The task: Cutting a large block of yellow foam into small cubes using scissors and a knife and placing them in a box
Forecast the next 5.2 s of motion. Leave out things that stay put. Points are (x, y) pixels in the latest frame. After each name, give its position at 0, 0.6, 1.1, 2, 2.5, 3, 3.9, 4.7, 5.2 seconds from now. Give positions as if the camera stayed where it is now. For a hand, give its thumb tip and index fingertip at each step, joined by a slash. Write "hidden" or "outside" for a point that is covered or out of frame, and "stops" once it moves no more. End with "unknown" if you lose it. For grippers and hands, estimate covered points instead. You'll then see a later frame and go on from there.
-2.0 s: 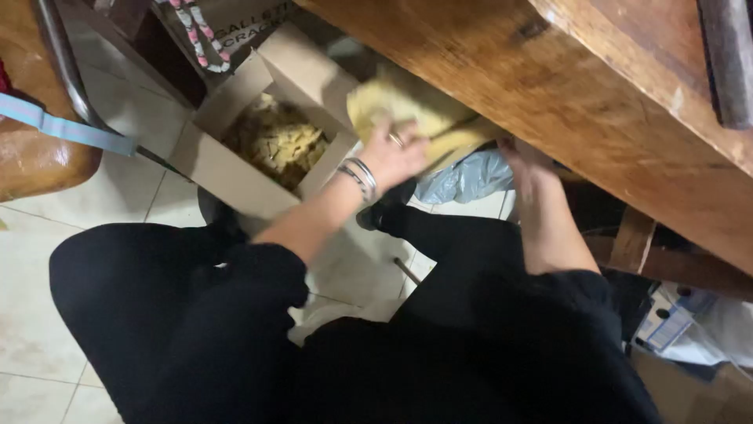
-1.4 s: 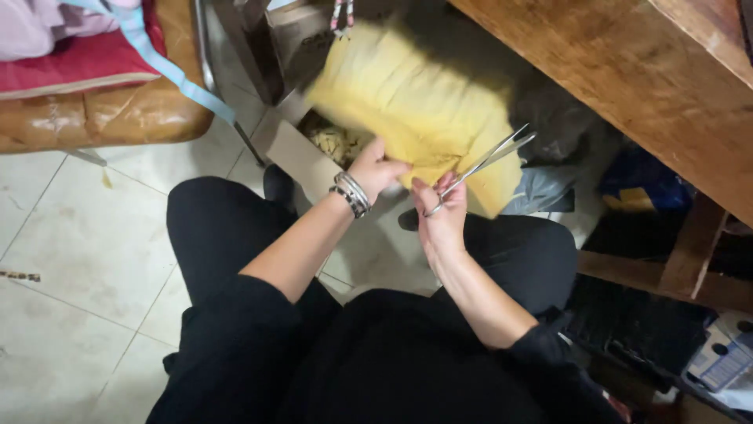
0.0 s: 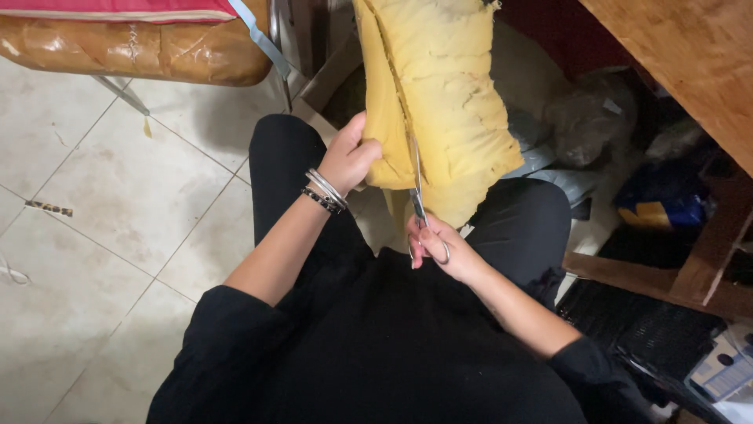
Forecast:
large yellow foam block: (435, 100) (438, 101) (440, 100) (448, 139) (480, 140) (455, 104) (449, 101) (454, 112) (454, 119)
metal scissors: (419, 203) (418, 201) (409, 181) (421, 178) (436, 178) (439, 180) (452, 174) (446, 164) (453, 158)
left hand: (380, 152)/(386, 118) (397, 127)/(385, 106) (390, 148)/(388, 127) (393, 105)/(369, 108) (431, 92)/(401, 110) (408, 109)/(406, 83) (407, 112)/(404, 96) (415, 122)/(417, 97) (408, 120)/(411, 90)
right hand: (418, 229)/(411, 241) (424, 226)/(409, 246) (397, 201)/(394, 229) (412, 204)/(417, 215) (418, 209)/(434, 211) (436, 210)/(433, 218) (456, 199)/(464, 216) (469, 160)/(455, 202) (458, 180)/(470, 202)

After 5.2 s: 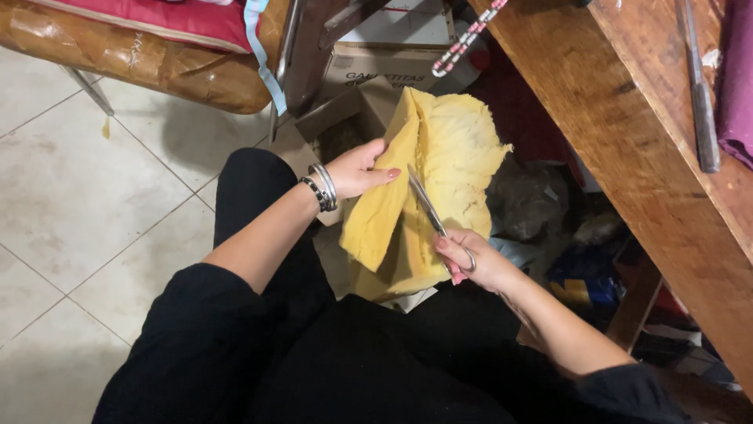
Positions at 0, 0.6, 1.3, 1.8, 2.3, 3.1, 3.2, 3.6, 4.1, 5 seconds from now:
large yellow foam block: (438, 183) (438, 182) (438, 184) (439, 183) (446, 209) (460, 199) (477, 204) (493, 223) (446, 184) (446, 184)
thin yellow foam strip: hidden hidden hidden hidden (372, 203) (366, 215) (353, 202) (364, 177) (374, 169) (369, 176)
metal scissors: (433, 217) (454, 208) (431, 179) (441, 175) (448, 160) (537, 186) (552, 196) (547, 196) (421, 203) (502, 240)
left hand: (399, 176)/(403, 150) (399, 148)/(391, 151) (408, 159)/(401, 176) (404, 146)/(391, 165) (404, 158)/(405, 156) (381, 176)/(374, 177) (364, 162)/(362, 170) (366, 149)/(362, 154) (369, 137)/(366, 143) (364, 144)/(359, 147)
right hand: (436, 237)/(443, 259) (471, 221)/(474, 254) (432, 205)/(441, 222) (436, 206)/(450, 219) (439, 192)/(451, 198) (514, 210)/(530, 201) (536, 220)/(550, 207) (534, 213)/(550, 208) (414, 221)/(428, 215) (488, 251)/(505, 255)

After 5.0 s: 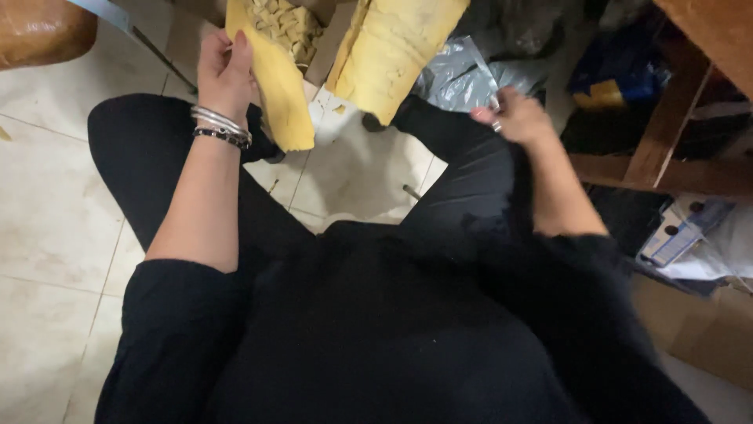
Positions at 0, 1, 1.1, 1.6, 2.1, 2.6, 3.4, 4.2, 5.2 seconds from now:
thin yellow foam strip: (277, 80) (235, 25) (221, 18) (188, 5) outside outside outside outside (192, 1)
metal scissors: (488, 88) (345, 17) (332, 18) (281, 47) (290, 43) (287, 53) (287, 56) (288, 40) (288, 37)
left hand: (242, 36)/(242, 42) (297, 54)/(283, 46) (280, 37)/(267, 32) (261, 21)/(245, 19) (240, 0)/(232, 11) (266, 17)/(251, 15) outside outside outside/(218, 10)
right hand: (472, 113)/(497, 106) (312, 70)/(323, 58) (317, 68)/(320, 55) (277, 86)/(280, 86) (289, 85)/(299, 93) (285, 93)/(291, 91) (285, 92)/(288, 96) (285, 70)/(291, 89) (287, 60)/(293, 89)

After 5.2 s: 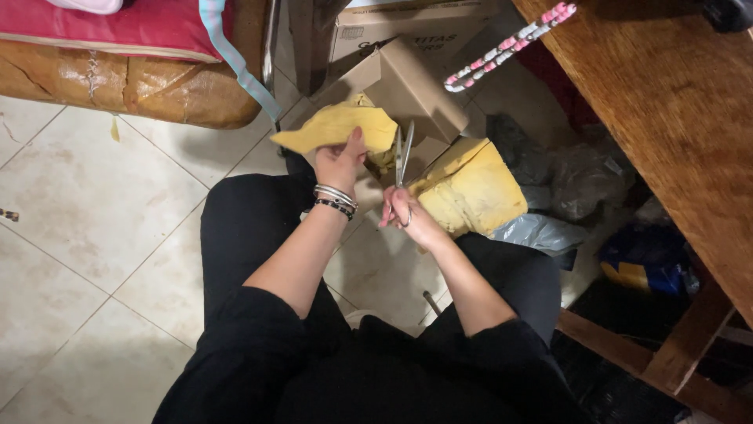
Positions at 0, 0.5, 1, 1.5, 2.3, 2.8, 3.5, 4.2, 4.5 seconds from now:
thin yellow foam strip: (341, 127) (353, 134) (355, 129) (354, 129) (368, 137) (377, 144) (387, 151) (383, 160) (381, 162)
left hand: (359, 129)/(355, 136) (372, 141)/(367, 146) (368, 137)/(361, 135) (364, 144)/(355, 141) (380, 154)/(367, 146) (386, 165)/(379, 163) (393, 176)/(388, 155) (359, 165)/(367, 159) (362, 176)/(374, 145)
right hand: (394, 190)/(385, 207) (381, 197)/(381, 206) (385, 208)/(382, 205) (380, 202)/(384, 211) (383, 200)/(387, 208) (380, 203)/(388, 215) (382, 203)/(389, 212) (391, 211)/(389, 209) (387, 200)/(390, 209)

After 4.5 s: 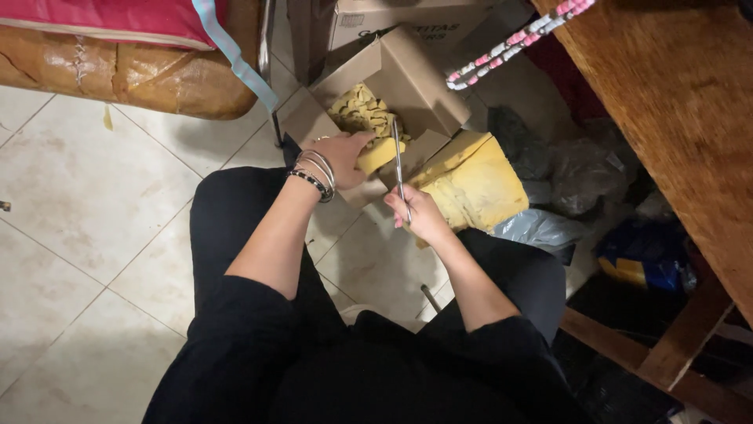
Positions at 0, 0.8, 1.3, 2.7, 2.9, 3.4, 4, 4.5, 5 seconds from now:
thin yellow foam strip: (380, 154) (373, 149) (362, 119) (371, 127) (376, 134) (372, 130) (377, 139) (389, 147) hidden
left hand: (361, 169)/(373, 137) (357, 166)/(356, 133) (343, 122)/(347, 101) (362, 129)/(364, 109) (369, 137)/(370, 116) (369, 131)/(370, 111) (377, 139)/(379, 122) (385, 147)/(381, 132) (383, 127)/(366, 90)

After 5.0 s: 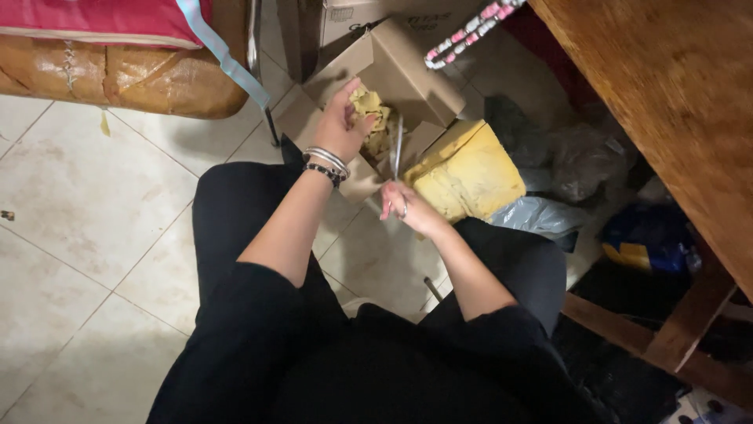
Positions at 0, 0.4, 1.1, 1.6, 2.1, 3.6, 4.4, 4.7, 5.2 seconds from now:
large yellow foam block: (467, 174) (467, 174) (458, 185) (461, 173) (447, 181) (437, 223) (467, 204) (462, 197) (455, 184)
metal scissors: (397, 165) (459, 215) outside hidden hidden hidden hidden hidden hidden
knife with gray handle: hidden outside outside hidden hidden (508, 239) (490, 235) (488, 224) (487, 207)
left hand: (374, 118)/(356, 81) (395, 157)/(389, 137) (448, 244)/(445, 230) (415, 202)/(410, 188) (509, 229)/(520, 188) (499, 228)/(476, 191) (476, 210)/(480, 184) (477, 202)/(464, 173) (478, 178)/(453, 173)
right hand: (388, 184)/(382, 201) (434, 249)/(445, 241) outside unknown

